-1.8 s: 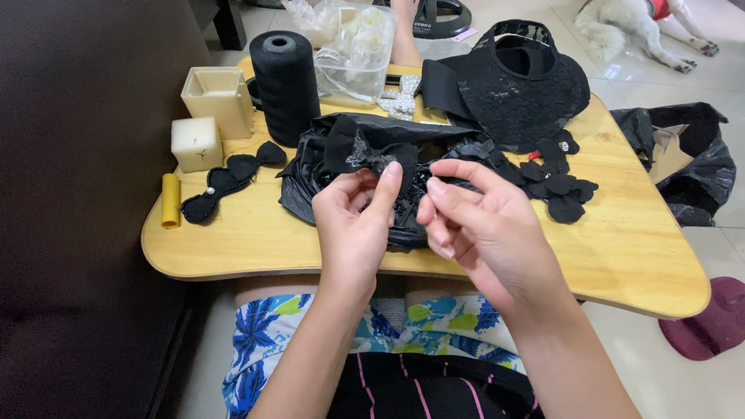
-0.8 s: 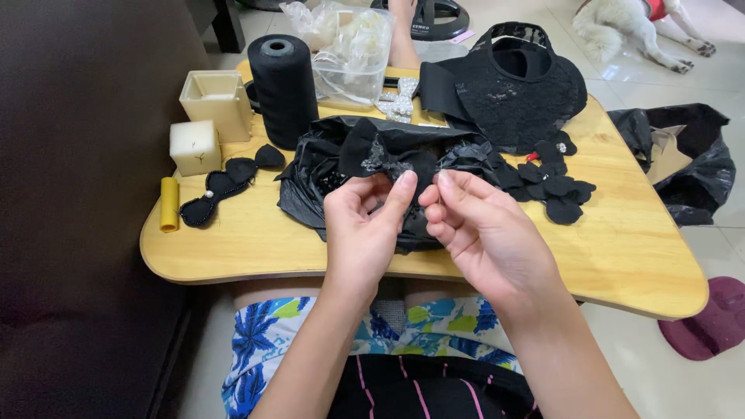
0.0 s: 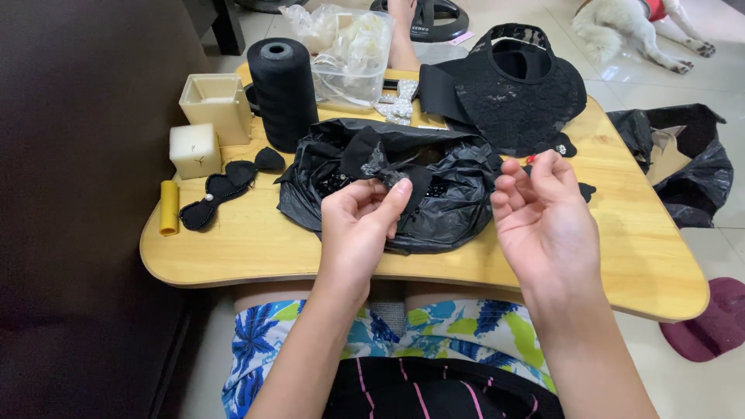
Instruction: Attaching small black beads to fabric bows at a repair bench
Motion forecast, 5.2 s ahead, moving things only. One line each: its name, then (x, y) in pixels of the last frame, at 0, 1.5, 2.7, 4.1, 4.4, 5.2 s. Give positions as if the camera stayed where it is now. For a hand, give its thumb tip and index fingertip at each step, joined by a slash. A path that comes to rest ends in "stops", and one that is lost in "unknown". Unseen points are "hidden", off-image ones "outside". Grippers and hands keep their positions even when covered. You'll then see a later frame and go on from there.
black fabric bow with beaded edge: (384, 169) (375, 165) (375, 165) (375, 167) (376, 168) (399, 172)
threaded sewing needle: hidden (431, 198) (429, 195) (431, 196) (430, 195) (426, 167)
left hand: (406, 183)/(402, 193) (400, 175)/(398, 194) (401, 172)/(396, 196) (397, 174)/(395, 198) (400, 173)/(395, 198) (420, 189)/(409, 198)
right hand: (549, 153)/(542, 156) (443, 207)/(437, 207) (439, 205)/(435, 206) (448, 196)/(436, 202) (448, 200)/(434, 203) (440, 169)/(441, 160)

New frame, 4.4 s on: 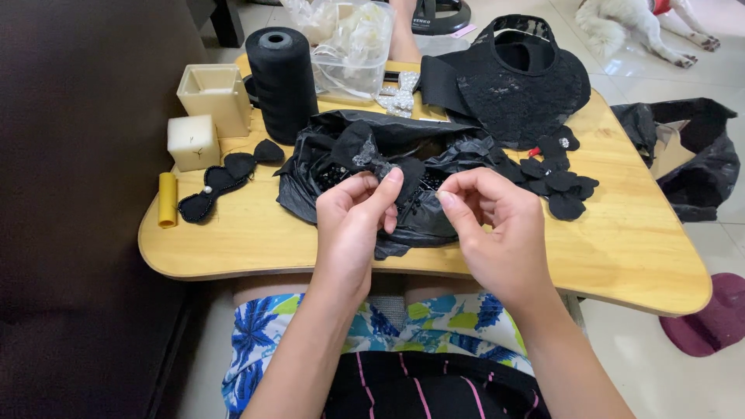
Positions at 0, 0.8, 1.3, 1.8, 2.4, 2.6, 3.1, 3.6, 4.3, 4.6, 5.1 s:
black fabric bow with beaded edge: (376, 163) (399, 168) (391, 165) (367, 156) (380, 163) (379, 164) (380, 160) (382, 162) (386, 196) (372, 184) hidden
threaded sewing needle: (431, 191) (427, 162) hidden hidden (419, 177) (420, 178) (439, 168) (540, 145) (494, 154) (497, 154) hidden
left hand: (400, 168)/(395, 193) (420, 185)/(409, 194) (409, 180)/(400, 188) (387, 175)/(387, 182) (403, 183)/(403, 178) (403, 184)/(404, 182) (402, 182)/(401, 186) (403, 179)/(397, 184) (397, 210)/(376, 218) (437, 211)/(439, 217) (409, 179)/(410, 181)
right hand: (448, 195)/(435, 199) (441, 164)/(441, 155) (472, 119)/(467, 124) (441, 177)/(440, 166) (429, 186)/(420, 175) (430, 186)/(423, 175) (452, 173)/(440, 174) (544, 144)/(533, 147) (499, 156)/(492, 159) (502, 153)/(498, 156) (549, 149)/(546, 148)

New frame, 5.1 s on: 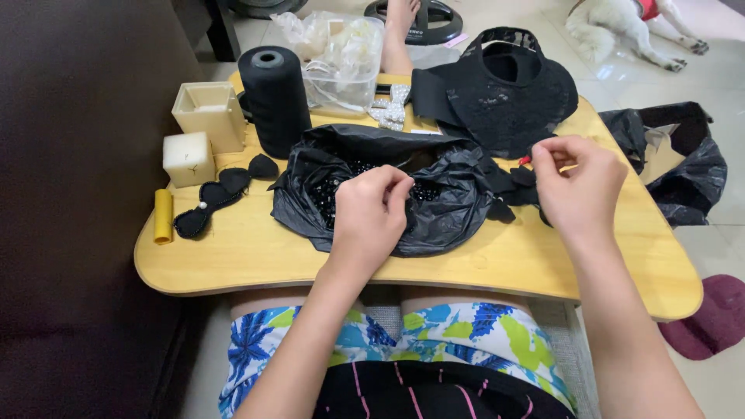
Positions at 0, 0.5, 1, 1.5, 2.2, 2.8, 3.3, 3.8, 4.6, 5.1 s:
black plastic bag of beads: (384, 190) (367, 180) (381, 170) (394, 182) (388, 187) (344, 177) (368, 186) (382, 190) (367, 191) (364, 188)
left hand: (404, 184)/(405, 186) (392, 172)/(397, 180) (395, 168)/(402, 178) (394, 169)/(402, 178) (309, 157)/(325, 157) (352, 159)/(366, 170) (346, 163)/(360, 170) (324, 148)/(337, 153) (333, 149)/(345, 152) (331, 153)/(342, 157)
right hand: (542, 152)/(539, 151) (426, 205)/(407, 188) (429, 206)/(414, 192) (488, 181)/(491, 171) (472, 182)/(472, 168) (402, 191)/(367, 181) (432, 184)/(418, 165) (460, 183)/(462, 153) (358, 259)/(358, 245) (349, 246)/(352, 238)

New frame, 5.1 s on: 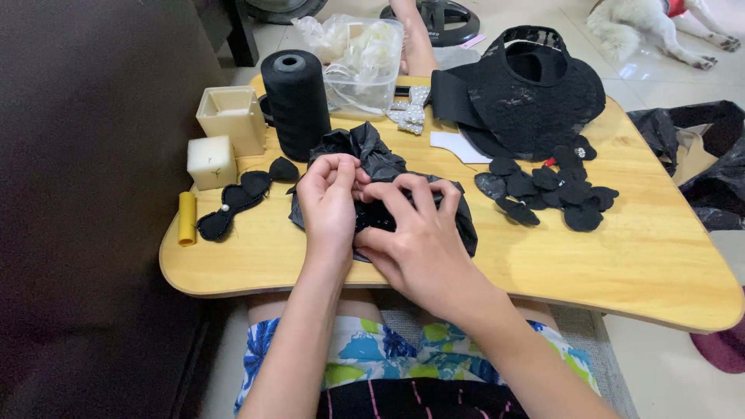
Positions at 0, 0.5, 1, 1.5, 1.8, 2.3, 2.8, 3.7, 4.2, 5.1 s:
black plastic bag of beads: (380, 196) (382, 191) (384, 190) (388, 188) (386, 185) (402, 172) (405, 193) stops
black bow with rhinestone band: hidden hidden hidden hidden hidden hidden (569, 181) (605, 187) stops
left hand: (346, 160)/(357, 164) (353, 161)/(365, 166) (351, 160)/(365, 167) (358, 155)/(372, 164) (355, 155)/(366, 166) (390, 133)/(397, 146) (400, 165)/(403, 173) (391, 162)/(400, 173) (401, 145)/(403, 156) (401, 158)/(406, 162)
right hand: (364, 253)/(368, 245) (362, 237)/(374, 237) (370, 229)/(367, 218) (360, 255)/(368, 248) (363, 249)/(374, 249) (408, 174)/(412, 184) (534, 178)/(541, 153) (498, 198)/(477, 176) (514, 201)/(515, 171) (590, 175)/(587, 184)

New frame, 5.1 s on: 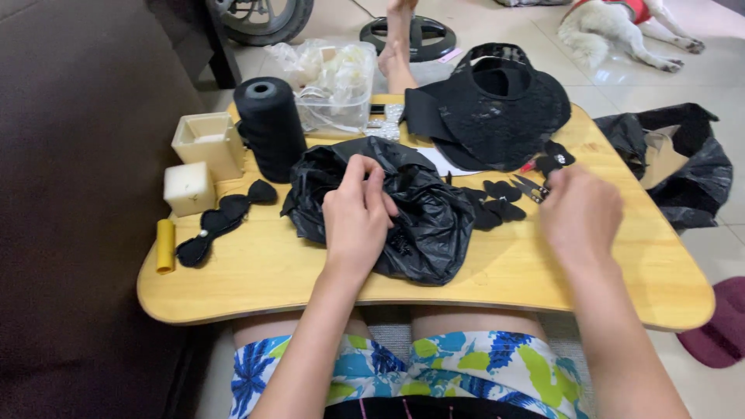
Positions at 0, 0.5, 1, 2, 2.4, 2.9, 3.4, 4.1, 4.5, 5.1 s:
metal thread snips: (532, 189) (514, 195) (408, 200) (381, 222) (380, 222) (459, 167) (487, 190) stops
left hand: (376, 175)/(381, 178) (369, 170)/(379, 180) (368, 168)/(376, 180) (361, 171)/(372, 184) (358, 170)/(371, 185) (359, 172)/(371, 180) (377, 171)/(388, 182) (393, 175)/(393, 188) (392, 178)/(391, 192) (209, 186)/(232, 212)
right hand: (561, 181)/(559, 189) (517, 204)/(527, 200) (432, 199)/(427, 219) (403, 222)/(418, 243) (399, 220)/(412, 243) (474, 160)/(468, 174) (408, 183)/(401, 161) (419, 179)/(417, 186) (451, 169)/(441, 177) (444, 171)/(434, 170)

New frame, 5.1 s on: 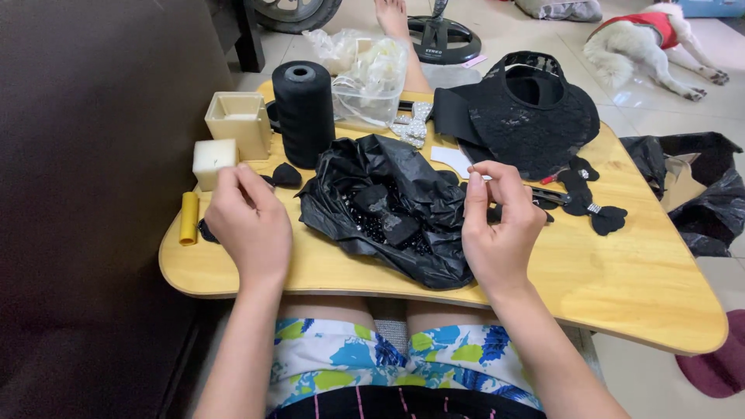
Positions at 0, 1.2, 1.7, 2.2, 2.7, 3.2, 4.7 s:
black fabric bow with beaded edge: (387, 214) (387, 214) (387, 214) (411, 235) (398, 226) hidden (438, 225)
left hand: (245, 164)/(262, 192) (274, 184)/(247, 172) (366, 194)/(376, 189) (425, 245)/(419, 225) (399, 241)/(394, 219) (359, 153)/(358, 148) (382, 174)/(414, 191)
right hand: (478, 173)/(468, 171) (473, 178)/(463, 177) (419, 176)/(406, 181) (447, 180)/(439, 181) (455, 169)/(444, 172) (462, 173)/(451, 167) (452, 203)/(447, 202)

